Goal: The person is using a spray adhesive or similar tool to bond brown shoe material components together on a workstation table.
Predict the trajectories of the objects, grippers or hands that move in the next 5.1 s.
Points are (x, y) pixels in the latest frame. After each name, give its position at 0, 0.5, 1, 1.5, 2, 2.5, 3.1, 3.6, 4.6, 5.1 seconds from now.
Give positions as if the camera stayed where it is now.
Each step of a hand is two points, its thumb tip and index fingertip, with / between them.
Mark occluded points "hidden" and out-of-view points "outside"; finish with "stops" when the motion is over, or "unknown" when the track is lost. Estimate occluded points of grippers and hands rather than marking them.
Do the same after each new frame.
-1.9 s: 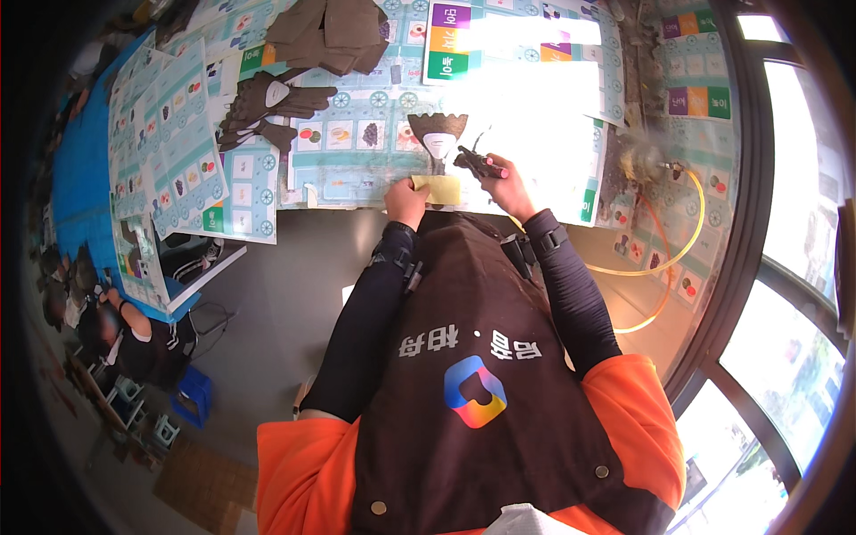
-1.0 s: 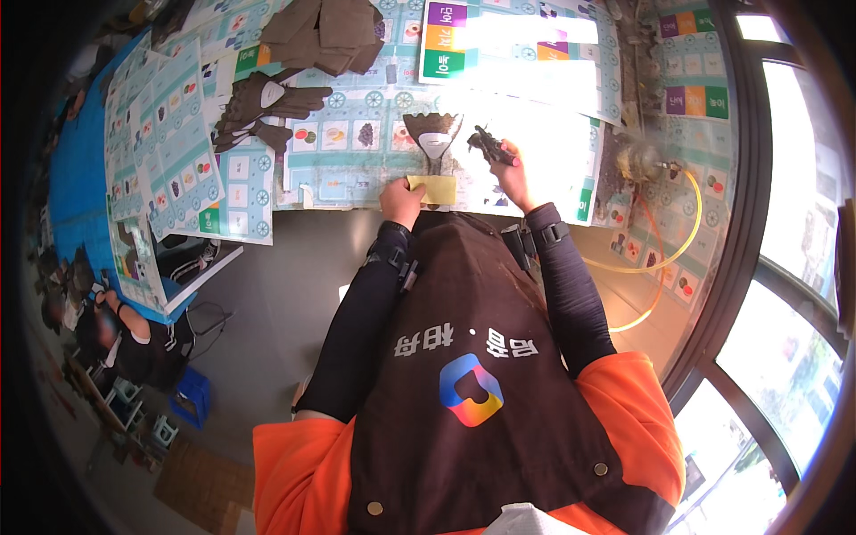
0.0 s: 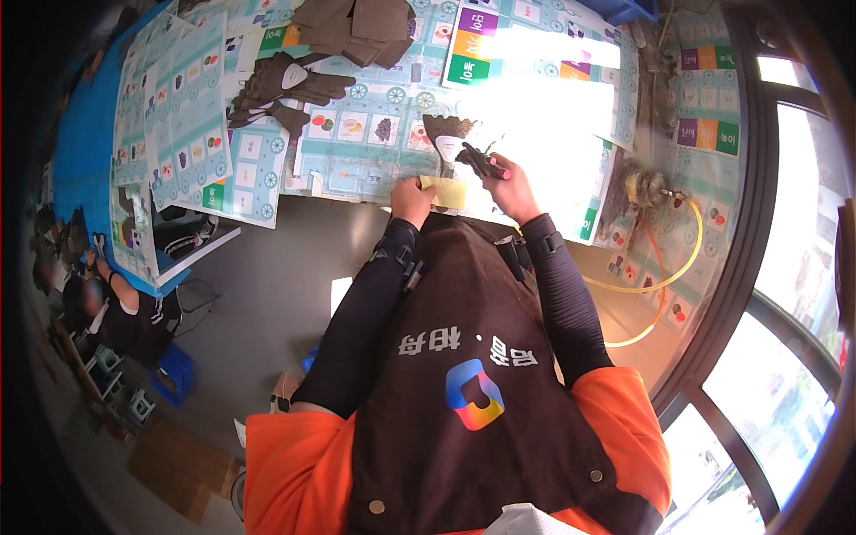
black spray gun: (479, 162) (468, 134) (462, 131) (467, 135) (473, 147) (503, 165) (597, 180) (599, 175) (576, 175) (576, 175)
yellow card: (443, 191) (444, 192) (445, 191) (443, 192) (442, 192) (444, 193) (326, 143) stops
brown fan-shaped shoe piece with white patch: (447, 142) (447, 142) (447, 142) (447, 142) (447, 142) (447, 142) (447, 142) (437, 152) (181, 250) (140, 276)
left hand: (435, 188)/(429, 188) (436, 188)/(431, 190) (435, 188)/(429, 191) (436, 188)/(431, 191) (436, 188)/(431, 191) (434, 189)/(430, 190) (445, 190)/(436, 187) (419, 188)/(412, 190) (87, 277)/(90, 270) (151, 269)/(152, 261)
right hand: (487, 179)/(485, 170) (479, 152)/(478, 136) (478, 144)/(474, 135) (480, 148)/(477, 141) (484, 155)/(480, 148) (506, 182)/(499, 167) (598, 185)/(606, 174) (601, 203)/(605, 193) (463, 226)/(466, 215) (426, 234)/(427, 222)

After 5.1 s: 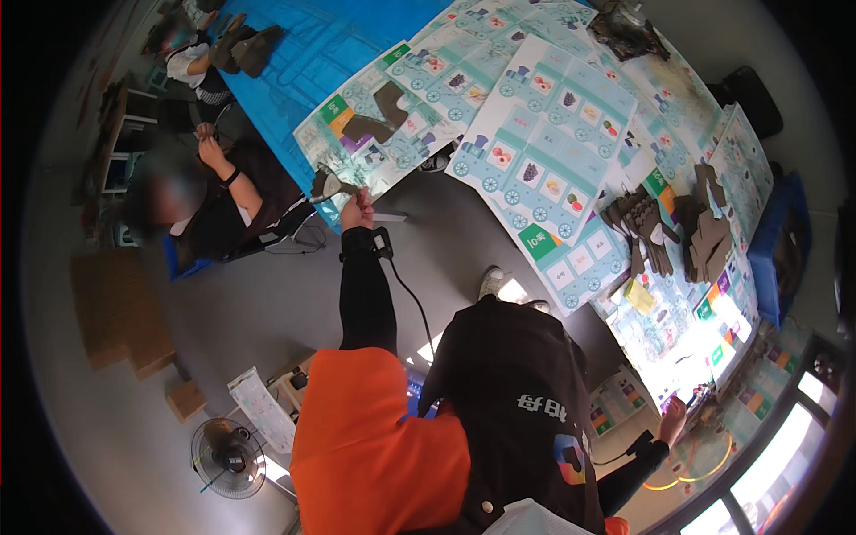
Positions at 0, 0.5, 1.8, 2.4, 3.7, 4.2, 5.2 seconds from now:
yellow card: (639, 297) (639, 297) (639, 297) (633, 291) (647, 357) stops
brown fan-shaped shoe piece with white patch: (655, 233) (655, 233) (672, 349) (672, 342) stops
left hand: (352, 194)/(362, 190) (548, 224)/(541, 224) (687, 348)/(687, 341) (629, 299)/(623, 283) (649, 358)/(645, 354) stops
right hand: (669, 404)/(670, 396) (655, 425)/(658, 420) (697, 400)/(707, 397) (694, 400)/(697, 395) (682, 395)/(684, 387) stops

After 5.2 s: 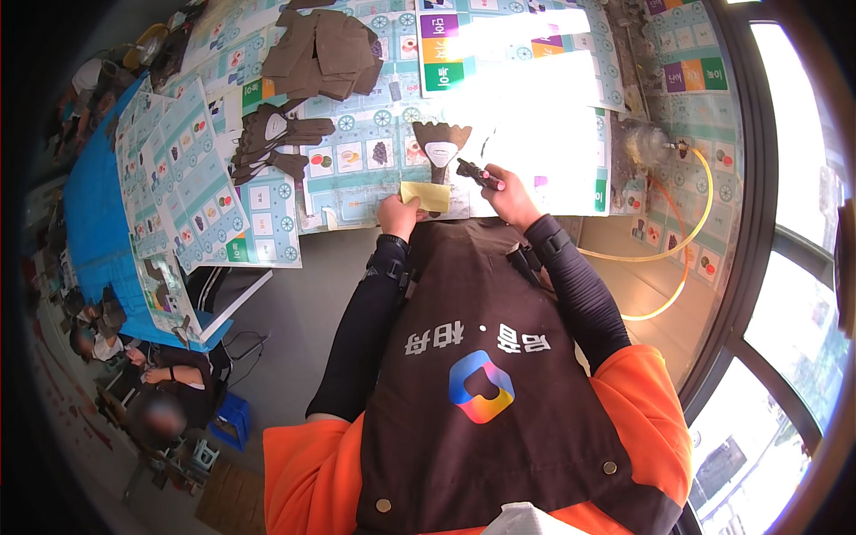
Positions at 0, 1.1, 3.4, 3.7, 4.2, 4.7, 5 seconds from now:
black spray gun: (477, 174) (482, 172) (455, 142) (450, 139) (450, 146) (458, 151) (458, 157)
right hand: (485, 190)/(484, 187) (490, 180)/(488, 174) (471, 154)/(469, 142) (469, 152)/(468, 144) (469, 151)/(470, 145) (477, 158)/(477, 151) (476, 158)/(475, 153)

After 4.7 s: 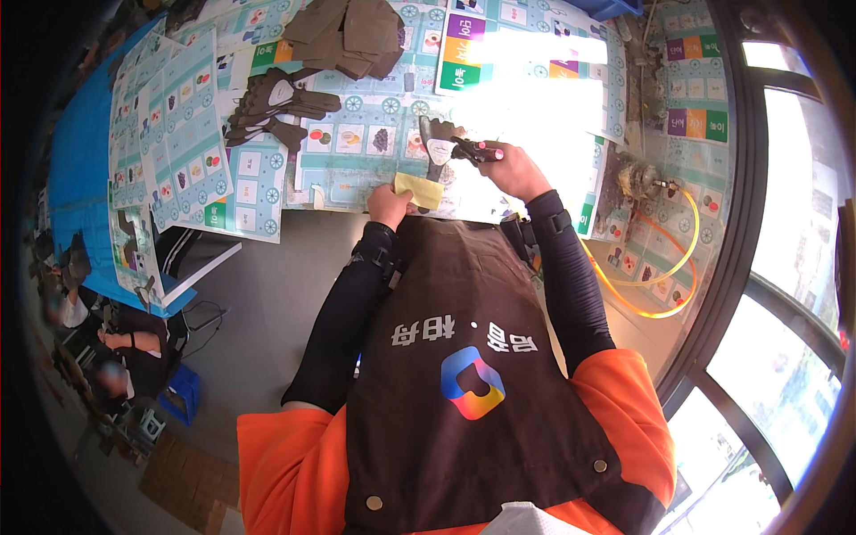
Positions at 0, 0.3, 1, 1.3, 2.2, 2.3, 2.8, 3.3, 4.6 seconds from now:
black spray gun: (473, 151) (470, 157) (516, 152) (581, 165) (577, 174) stops
yellow card: (419, 190) (418, 190) (413, 194) (338, 151) stops
brown fan-shaped shoe piece with white patch: (437, 147) (437, 147) (437, 147) (437, 147) (443, 152) (431, 177) (136, 128) (90, 176) hidden
left hand: (410, 192)/(408, 198) (411, 192)/(407, 198) (403, 191)/(399, 195) (357, 163)/(335, 163) (422, 196)/(417, 193) (398, 195)/(394, 190) (179, 151)/(182, 146) (124, 126)/(128, 135) (71, 237)/(75, 228)
right hand: (483, 162)/(483, 155) (482, 162)/(482, 157) (520, 173)/(523, 159) (576, 179)/(587, 169) (592, 202)/(600, 194) (588, 205)/(596, 198) (484, 207)/(505, 196) (491, 197)/(510, 179) (435, 153)/(446, 142)

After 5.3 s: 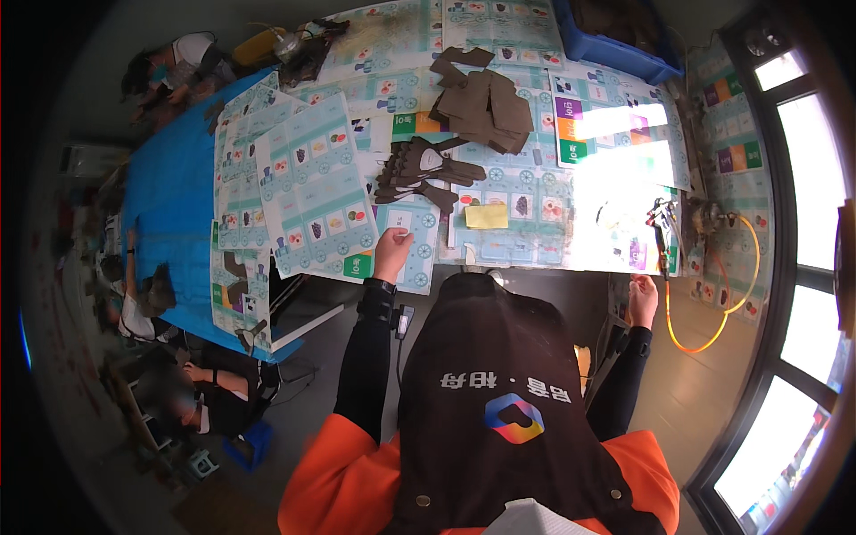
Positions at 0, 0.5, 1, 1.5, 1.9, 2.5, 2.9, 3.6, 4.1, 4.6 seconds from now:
black spray gun: (661, 221) (661, 221) (661, 221) (665, 218) (662, 216) (646, 213) (615, 219) (605, 224) (605, 219) (609, 213)
yellow card: (487, 215) (487, 215) (487, 215) (487, 215) (482, 218) (562, 233) stops
brown fan-shaped shoe piece with white patch: (428, 159) (429, 160) (482, 193) (567, 197) stops
left hand: (411, 231)/(404, 228) (426, 169)/(409, 161) (495, 187)/(490, 179) (536, 185)/(525, 174) (482, 225)/(466, 223) (563, 233)/(563, 232) stops
right hand: (634, 283)/(635, 278) (651, 293)/(652, 288) (656, 259)/(655, 253) (666, 242)/(678, 225) (660, 231)/(669, 211) (649, 227)/(647, 220) (623, 230)/(620, 220) (615, 229)/(609, 222) stops

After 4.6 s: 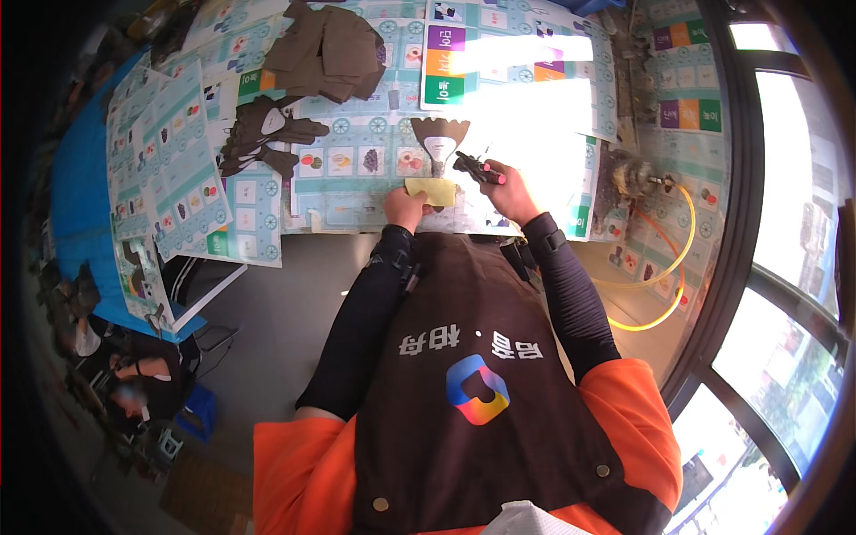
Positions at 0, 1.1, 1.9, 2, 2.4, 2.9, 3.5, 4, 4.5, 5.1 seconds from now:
black spray gun: (477, 169) (496, 154) (475, 164) (470, 155) (459, 144) (454, 130) (464, 143) (469, 152) (463, 143) (580, 177)
yellow card: (431, 191) (430, 191) (430, 191) (430, 191) (429, 192) (428, 190) (430, 191) (430, 191) (430, 191) (334, 185)
left hand: (423, 192)/(423, 193) (423, 192)/(420, 203) (422, 190)/(420, 203) (422, 192)/(419, 204) (422, 192)/(418, 204) (422, 192)/(419, 204) (423, 191)/(420, 204) (423, 192)/(419, 203) (423, 193)/(419, 202) (420, 196)/(394, 196)
right hand: (486, 185)/(482, 175) (497, 173)/(493, 162) (482, 178)/(479, 169) (476, 169)/(477, 159) (467, 154)/(468, 143) (464, 145)/(465, 132) (476, 150)/(477, 146) (481, 155)/(480, 152) (478, 156)/(476, 145) (572, 189)/(588, 170)

